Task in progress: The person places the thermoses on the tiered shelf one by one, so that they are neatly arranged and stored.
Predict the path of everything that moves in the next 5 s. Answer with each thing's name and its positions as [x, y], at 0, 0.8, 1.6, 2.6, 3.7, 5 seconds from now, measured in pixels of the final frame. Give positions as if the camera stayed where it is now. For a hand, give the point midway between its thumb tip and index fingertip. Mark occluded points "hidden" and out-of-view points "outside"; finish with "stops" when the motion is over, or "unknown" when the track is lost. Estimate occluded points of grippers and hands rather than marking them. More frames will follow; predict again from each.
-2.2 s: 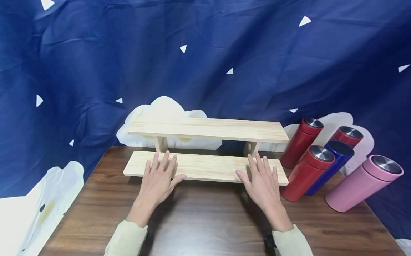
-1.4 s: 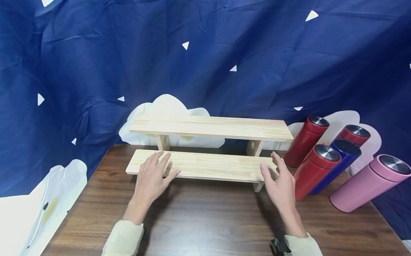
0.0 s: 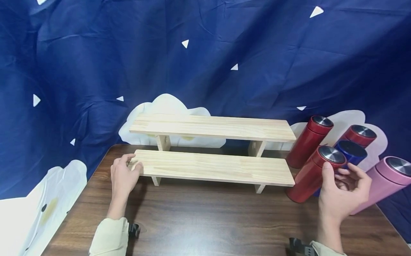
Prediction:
red thermos with a steel-topped lid: [315, 174] [315, 174] [314, 173] [322, 172] [306, 149] [272, 133]
right hand: [341, 163] [329, 165] [325, 166] [333, 162] [324, 139] [291, 126]

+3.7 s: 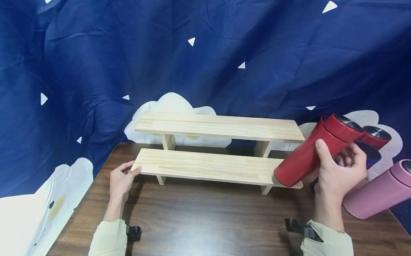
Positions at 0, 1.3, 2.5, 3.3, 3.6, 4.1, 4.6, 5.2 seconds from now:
red thermos with a steel-topped lid: [316, 151] [281, 133] [258, 118] [238, 107] [231, 104] [225, 98] [214, 95] [208, 93]
right hand: [335, 141] [301, 127] [280, 113] [260, 103] [251, 100] [242, 94] [226, 87] [217, 82]

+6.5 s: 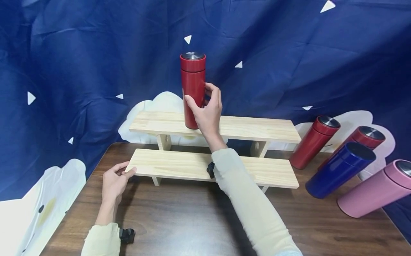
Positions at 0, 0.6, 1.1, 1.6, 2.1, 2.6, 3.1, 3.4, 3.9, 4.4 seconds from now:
right hand: [201, 89] [203, 97] [217, 105] [231, 112] [246, 115] [256, 120] [276, 126] [297, 133] [331, 146] [352, 159]

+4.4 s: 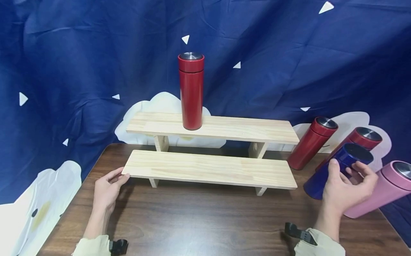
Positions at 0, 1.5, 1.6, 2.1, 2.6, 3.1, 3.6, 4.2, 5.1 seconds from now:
dark blue thermos: [340, 165] [335, 170] [335, 170] [335, 169] [330, 164] [330, 158] [332, 153] [317, 143] [295, 128]
right hand: [349, 160] [344, 168] [345, 168] [344, 168] [340, 162] [343, 155] [344, 148] [329, 139] [310, 123]

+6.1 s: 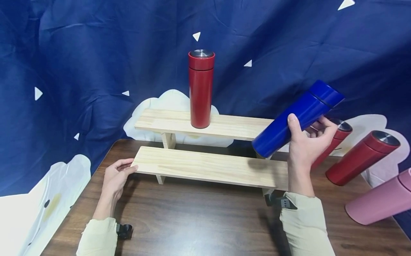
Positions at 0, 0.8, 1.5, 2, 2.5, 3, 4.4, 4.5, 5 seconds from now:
dark blue thermos: [298, 119] [291, 108] [279, 102] [271, 98] [260, 94] [253, 93] [241, 93] stops
right hand: [310, 115] [302, 108] [291, 104] [281, 100] [268, 93] [260, 89] [249, 88] [249, 88] [254, 92]

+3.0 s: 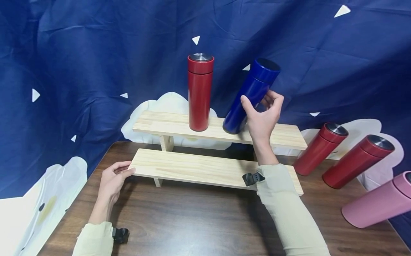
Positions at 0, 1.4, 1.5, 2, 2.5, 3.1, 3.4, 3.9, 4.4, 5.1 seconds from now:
dark blue thermos: [251, 96] [239, 96] stops
right hand: [259, 93] [247, 91] [248, 91] [253, 96] [270, 105] [299, 116] [306, 122] [316, 131] [329, 143] [331, 150]

